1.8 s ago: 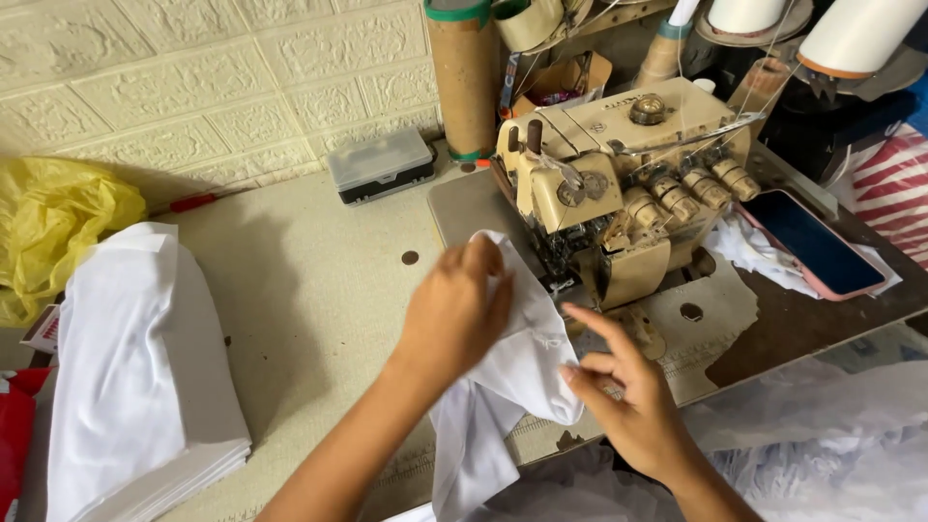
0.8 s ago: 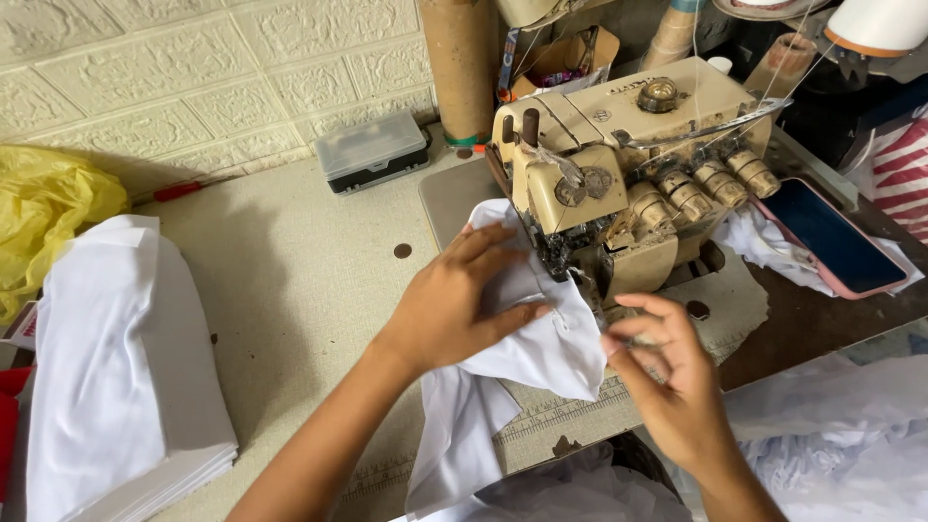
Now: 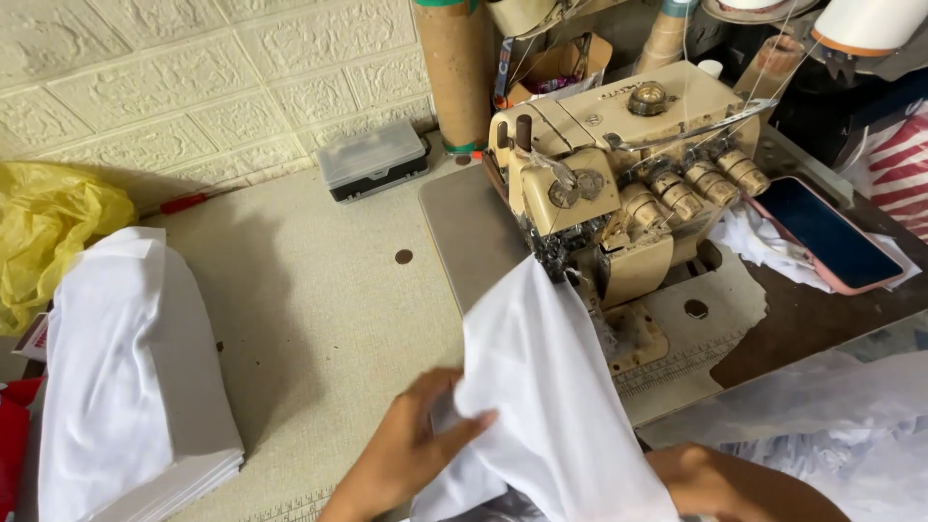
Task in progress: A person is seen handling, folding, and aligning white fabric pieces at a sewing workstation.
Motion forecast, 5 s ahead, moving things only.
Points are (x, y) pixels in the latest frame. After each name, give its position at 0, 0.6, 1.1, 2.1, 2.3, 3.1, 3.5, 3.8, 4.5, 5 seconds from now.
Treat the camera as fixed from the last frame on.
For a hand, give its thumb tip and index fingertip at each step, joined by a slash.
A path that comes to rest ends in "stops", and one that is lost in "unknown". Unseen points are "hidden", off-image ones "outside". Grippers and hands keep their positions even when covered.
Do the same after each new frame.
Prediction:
white fabric piece: (544, 399) (523, 397) (505, 380) (523, 377) (513, 374) (511, 421) (528, 459) outside hidden hidden
stack of white fabric pieces: (130, 380) (130, 380) (130, 380) (130, 380) (130, 380) (130, 380) (130, 380) (130, 380) (285, 317) (348, 299)
left hand: (486, 409)/(469, 381) (423, 384)/(409, 406) (392, 370)/(402, 416) (460, 437)/(476, 424) (453, 448)/(469, 411) (474, 516)/(498, 488) outside/(486, 513) (185, 471)/(127, 419) (284, 308)/(227, 283) (335, 273)/(341, 255)

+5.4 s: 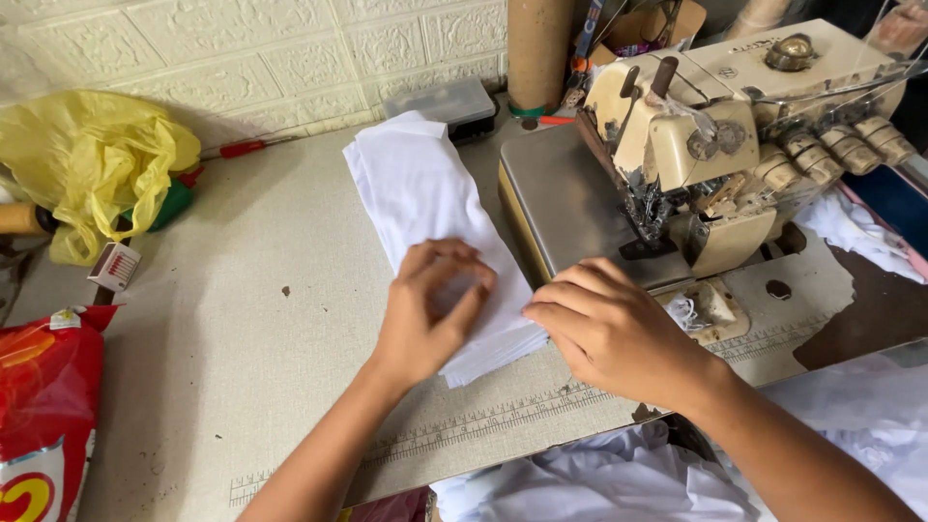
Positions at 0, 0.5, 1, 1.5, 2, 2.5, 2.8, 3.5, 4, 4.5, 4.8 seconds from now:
white fabric piece: hidden hidden hidden (380, 262) (405, 265) (409, 261) stops
left hand: (481, 283)/(490, 274) (511, 326)/(517, 320) (492, 300)/(497, 297) (314, 390)/(305, 388) (520, 322)/(526, 313) (520, 322)/(525, 311) (518, 312)/(523, 316) (521, 341)/(520, 321) (516, 334)/(523, 320) (505, 320)/(512, 311) (484, 297)/(492, 301)
right hand: (547, 315)/(528, 314) (538, 313)/(533, 312) (539, 309)/(536, 313) (541, 314)/(539, 322) (551, 312)/(541, 304) (554, 317)/(554, 323) (542, 326)/(547, 325) (538, 317)/(541, 322) (538, 320)/(541, 320) (542, 320)/(533, 318) (559, 327)/(533, 321)

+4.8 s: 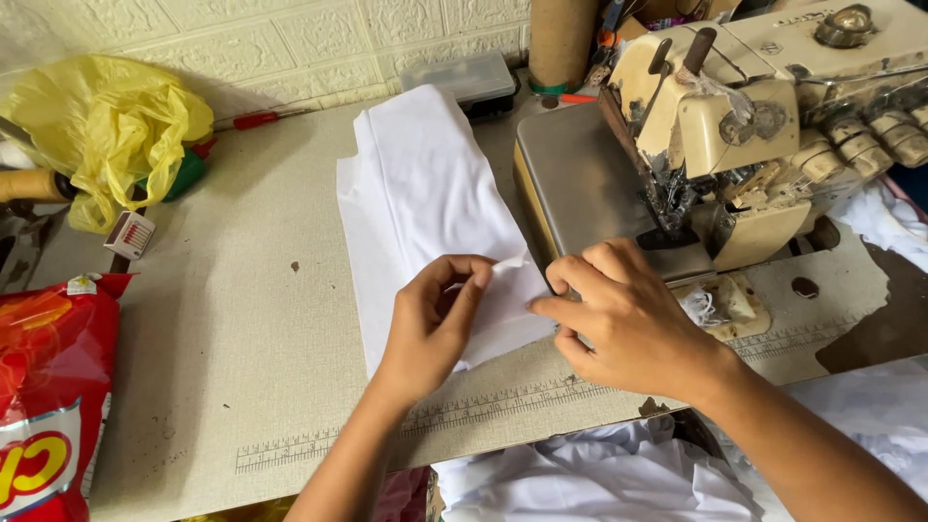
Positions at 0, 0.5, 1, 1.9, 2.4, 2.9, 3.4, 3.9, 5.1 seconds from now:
white fabric piece: (413, 232) (415, 231) (418, 233) (423, 224) (418, 221) (422, 224) (469, 91) (718, 209) (553, 391)
left hand: (485, 277)/(494, 282) (486, 279)/(495, 278) (457, 303)/(458, 285) (420, 358)/(437, 333) (425, 366)/(449, 332) (453, 362)/(434, 346) (491, 348)/(473, 318) (663, 261)/(585, 331) (680, 327)/(673, 268)
right hand: (562, 312)/(535, 304) (508, 263)/(514, 259) (490, 248)/(502, 244) (496, 187)/(494, 193) (478, 173)/(477, 178) (476, 151)/(468, 154) outside outside (699, 266)/(693, 250)

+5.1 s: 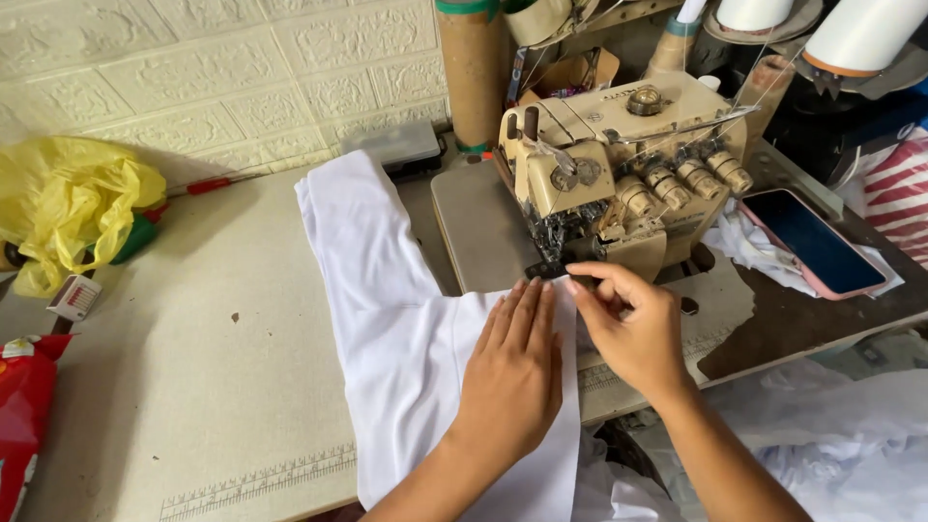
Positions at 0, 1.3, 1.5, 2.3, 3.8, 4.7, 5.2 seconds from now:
white fabric piece: (457, 406) (481, 388) (481, 385) (552, 402) (497, 280) (610, 344) (603, 387)
left hand: (559, 339)/(550, 289) (567, 295)/(549, 253) (566, 294)/(549, 252) (525, 395)/(512, 408) (533, 297)/(522, 295) (546, 329)/(535, 278) (556, 339)/(545, 364)
right hand: (572, 286)/(569, 274) (597, 434)/(595, 430) (595, 425)/(592, 423) (607, 436)/(599, 428) (594, 262)/(589, 262) (624, 286)/(610, 295) (664, 327)/(653, 318)

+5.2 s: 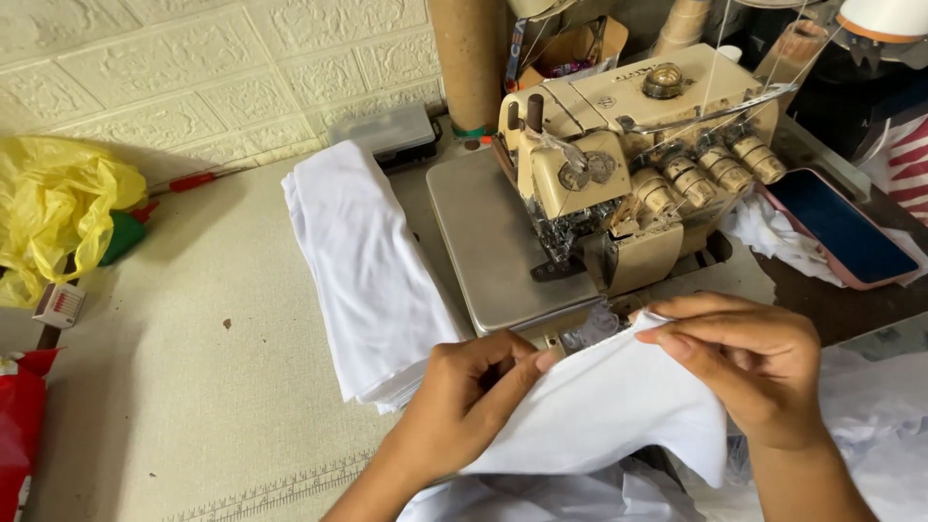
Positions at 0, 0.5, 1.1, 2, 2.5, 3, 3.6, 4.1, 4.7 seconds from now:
white fabric piece: (602, 409) (620, 385) (470, 429) (445, 416) (443, 403) (445, 395) (446, 399) (443, 397) (457, 390)
left hand: (550, 360)/(538, 385) (437, 347)/(450, 353) (445, 272)/(450, 282) (286, 348)/(298, 354) (275, 320)/(286, 332) (267, 315)/(285, 322) (554, 348)/(566, 295) (556, 318)/(539, 272) (566, 313)/(546, 268)
right hand: (668, 340)/(656, 330) (789, 328)/(761, 307) (592, 322)/(518, 311) (614, 323)/(610, 314) (605, 325)/(607, 307) (605, 303)/(602, 292) (600, 297)/(596, 281) (586, 360)/(576, 336) (600, 431)/(597, 422)

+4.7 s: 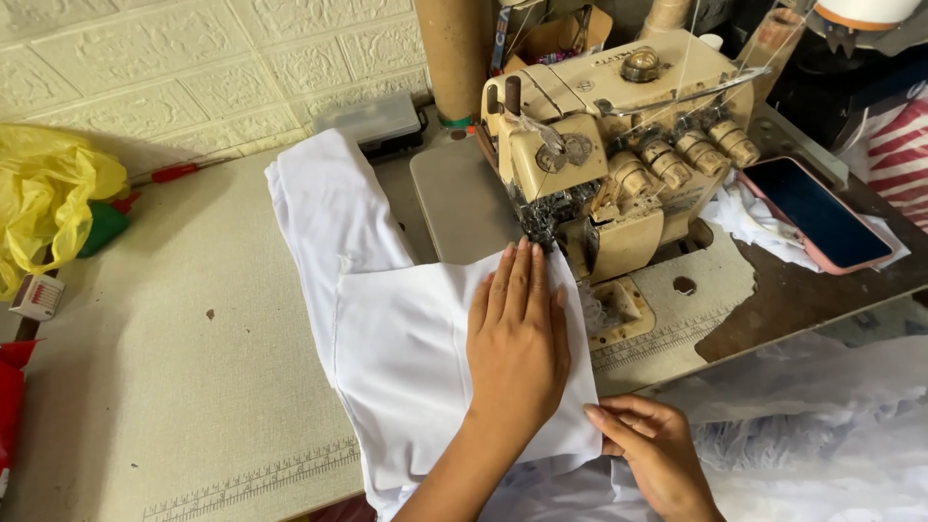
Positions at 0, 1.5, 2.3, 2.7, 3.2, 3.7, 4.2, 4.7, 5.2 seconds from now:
white fabric piece: (450, 374) (552, 381) (456, 276) (526, 359) (580, 338) (632, 392) (568, 379) (594, 379) (519, 373)
left hand: (557, 294)/(537, 249) (549, 454)/(549, 401) (485, 298)/(477, 254) (590, 478)/(596, 447) (535, 400)/(507, 355) (493, 420)/(453, 436) (531, 321)/(526, 319) (579, 425)/(567, 412) (421, 289)/(419, 287)
right hand: (591, 414)/(589, 405) (625, 422)/(625, 435) (574, 260)/(570, 253) (577, 301)/(538, 313) (594, 241)/(583, 266) (700, 311)/(679, 287) (574, 356)/(574, 349) (605, 405)/(634, 405) (597, 427)/(590, 360)

